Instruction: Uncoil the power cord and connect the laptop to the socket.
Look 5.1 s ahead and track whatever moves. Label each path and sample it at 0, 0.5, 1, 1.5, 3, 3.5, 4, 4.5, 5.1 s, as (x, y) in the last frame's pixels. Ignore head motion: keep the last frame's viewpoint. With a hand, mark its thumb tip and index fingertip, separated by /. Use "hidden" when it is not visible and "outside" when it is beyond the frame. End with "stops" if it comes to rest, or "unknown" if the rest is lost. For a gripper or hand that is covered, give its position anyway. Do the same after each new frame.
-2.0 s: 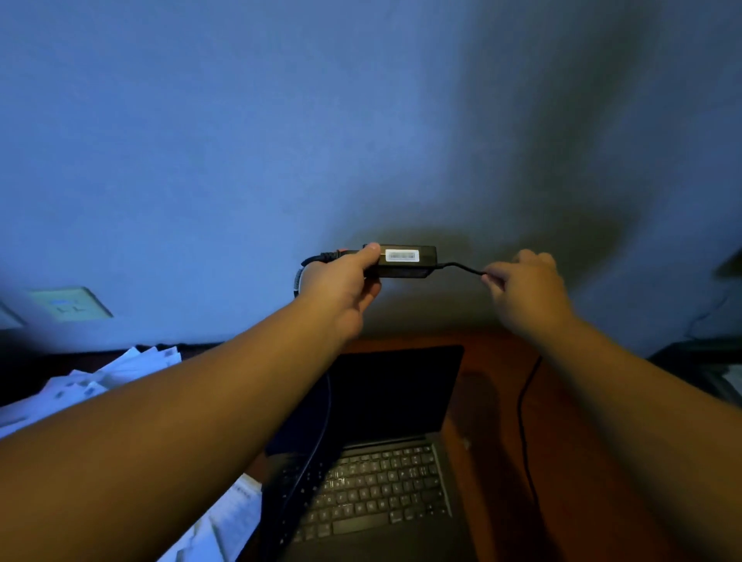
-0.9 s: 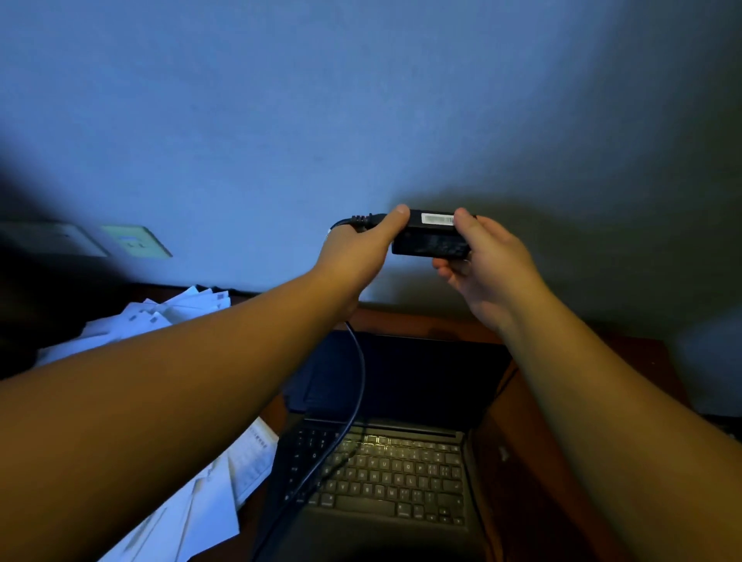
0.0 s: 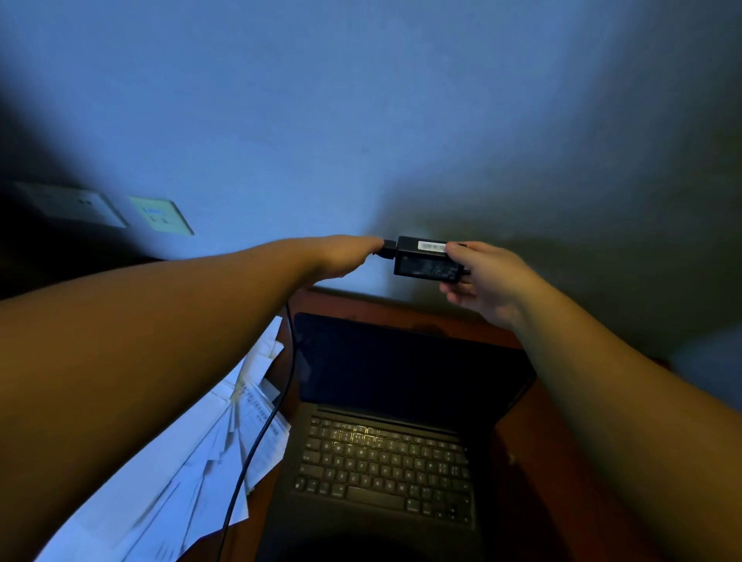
black laptop charger with power cord: (427, 260) (438, 282) (436, 310) (428, 323) (528, 423) (507, 539) (496, 535) outside outside
left hand: (382, 241)/(375, 258) (404, 258)/(394, 268) (400, 300)/(391, 318) (411, 329)/(387, 319) (483, 354)/(486, 330) (454, 523)/(459, 487) (491, 549)/(499, 529) outside outside
right hand: (443, 249)/(440, 253) (452, 286)/(446, 283) (453, 306)/(449, 322) (446, 318)/(451, 337) (532, 422)/(533, 433) (519, 556)/(538, 519) (498, 522)/(480, 530) outside outside

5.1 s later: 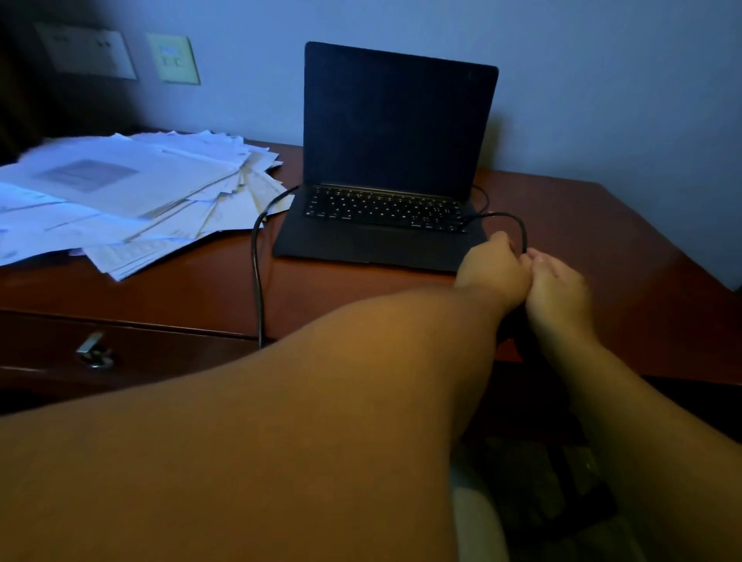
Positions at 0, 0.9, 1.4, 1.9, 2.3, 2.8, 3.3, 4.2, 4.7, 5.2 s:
black laptop charger with power cord: (523, 238) (500, 237) (537, 251) (550, 296) (539, 239) (562, 241) (567, 271) (557, 248) (557, 268) (502, 215)
left hand: (522, 252)/(511, 253) (505, 251)/(515, 242) (528, 278)/(539, 295) (524, 315)/(523, 324) (519, 244)/(543, 255) (556, 220)/(578, 218) (558, 278)/(556, 274) (547, 242)/(530, 225) (530, 292)/(554, 269) (487, 229)/(500, 209)
right hand: (538, 255)/(526, 247) (522, 275)/(508, 264) (542, 256)/(519, 279) (580, 256)/(551, 272) (563, 251)/(533, 267) (544, 252)/(520, 280) (588, 260)/(562, 264) (561, 251)/(544, 273) (579, 258)/(572, 258) (488, 287)/(487, 304)

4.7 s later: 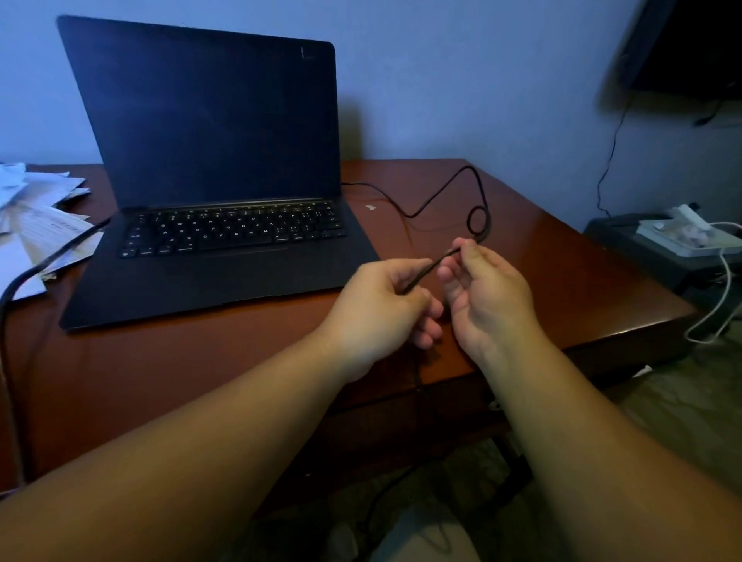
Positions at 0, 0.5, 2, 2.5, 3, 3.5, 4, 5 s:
black laptop charger with power cord: (443, 258) (368, 212) (384, 269) (459, 273) (400, 242) (407, 251) (469, 280) (455, 250)
left hand: (422, 293)/(440, 261) (357, 231)/(366, 204) (366, 225)/(366, 232) (455, 292)/(448, 294) (405, 255)/(418, 239) (390, 240)/(390, 226) (448, 302)/(455, 306) (413, 258)/(417, 246)
right hand: (462, 242)/(455, 244) (374, 302)/(377, 323) (396, 287)/(391, 313) (480, 233)/(459, 250) (442, 244)/(430, 256) (407, 263)/(407, 293) (486, 230)/(472, 248) (456, 246)/(446, 256)

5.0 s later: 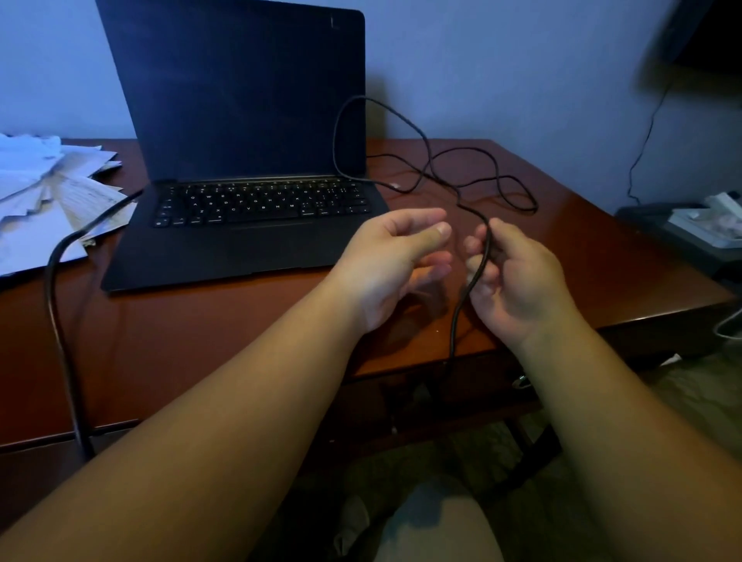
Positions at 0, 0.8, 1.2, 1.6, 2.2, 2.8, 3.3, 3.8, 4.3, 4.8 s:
black laptop charger with power cord: (485, 226) (452, 208) (434, 204) (447, 208) (452, 146) (439, 153) (442, 150) (447, 152) (452, 155) (465, 139)
black laptop: (253, 174) (253, 174) (253, 174) (253, 174) (253, 174) (253, 174) (253, 174) (253, 174) (253, 174) (246, 159)
left hand: (443, 232)/(447, 220) (444, 226)/(458, 240) (427, 175)/(437, 191) (442, 199)/(447, 200) (375, 169)/(373, 168) (389, 171)/(385, 180) (382, 169)/(379, 180) (405, 209)/(399, 218) (424, 237)/(402, 232) (411, 200)/(398, 198)
right hand: (486, 222)/(476, 231) (465, 233)/(455, 244) (445, 240)/(423, 252) (447, 216)/(432, 229) (430, 145)/(426, 140) (414, 163)/(412, 160) (407, 169)/(400, 167) (391, 178)/(384, 176) (391, 185)/(384, 174) (404, 151)/(398, 138)

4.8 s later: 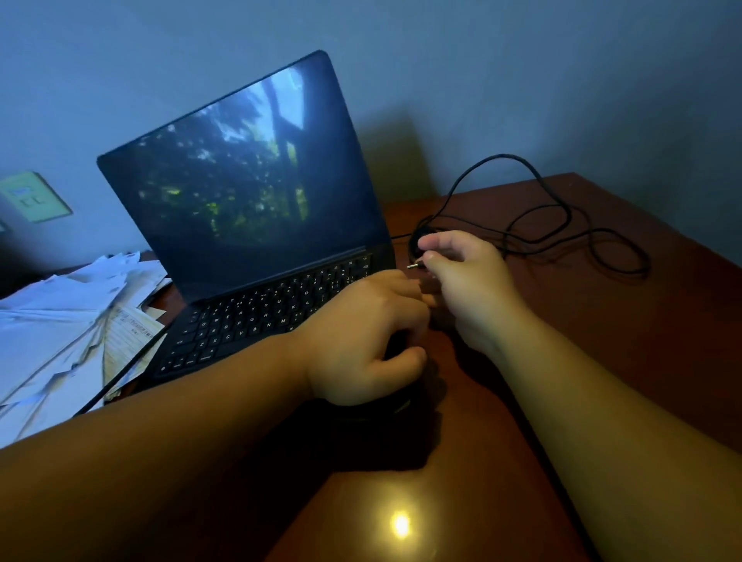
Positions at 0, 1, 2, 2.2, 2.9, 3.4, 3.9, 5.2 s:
black laptop charger with power cord: (510, 234) (455, 211) (415, 217) (417, 211) (435, 197) (446, 207) (416, 227) (470, 230)
black laptop: (272, 267) (207, 204) (187, 211) (189, 213) (178, 217) (158, 201) (139, 197) (186, 253)
left hand: (422, 353)/(405, 352) (99, 332)/(188, 243) (90, 320)/(124, 221) (107, 327)/(147, 230) (82, 325)/(134, 233) (10, 312)/(59, 215) outside/(29, 202) (246, 356)/(271, 271)
right hand: (429, 255)/(417, 245) (306, 174)/(287, 149) (254, 135)/(232, 126) (266, 144)/(229, 136) (293, 157)/(254, 162) (309, 155)/(284, 153) (262, 118)/(242, 125) (321, 184)/(308, 176)

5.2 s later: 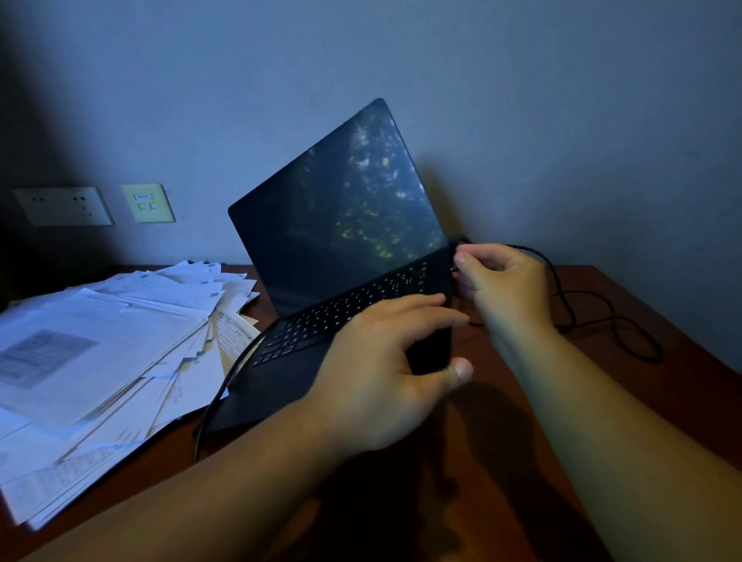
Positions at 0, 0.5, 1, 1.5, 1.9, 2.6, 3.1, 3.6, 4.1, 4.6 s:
black laptop charger with power cord: (568, 307) (559, 313) (549, 318) (542, 320) (537, 323) (187, 431) (132, 426) (72, 351) (205, 231) (212, 156)
black laptop: (348, 284) (369, 318) (369, 322) stops
left hand: (464, 363)/(466, 314) (517, 438)/(514, 410) (518, 450)/(512, 424) (511, 429)/(511, 421) (403, 406)/(411, 395) (191, 443)/(184, 466) (121, 334)/(132, 358) (88, 283)/(152, 308) (182, 216)/(181, 244) (174, 113)/(212, 131)
right hand: (455, 255)/(455, 250) (483, 337)/(487, 341) (487, 350)/(484, 344) (484, 357)/(484, 342) (466, 356)/(476, 334) (223, 426)/(216, 414) (118, 469)/(94, 499) (81, 349)/(41, 389) (188, 195)/(164, 209) (209, 105)/(189, 107)

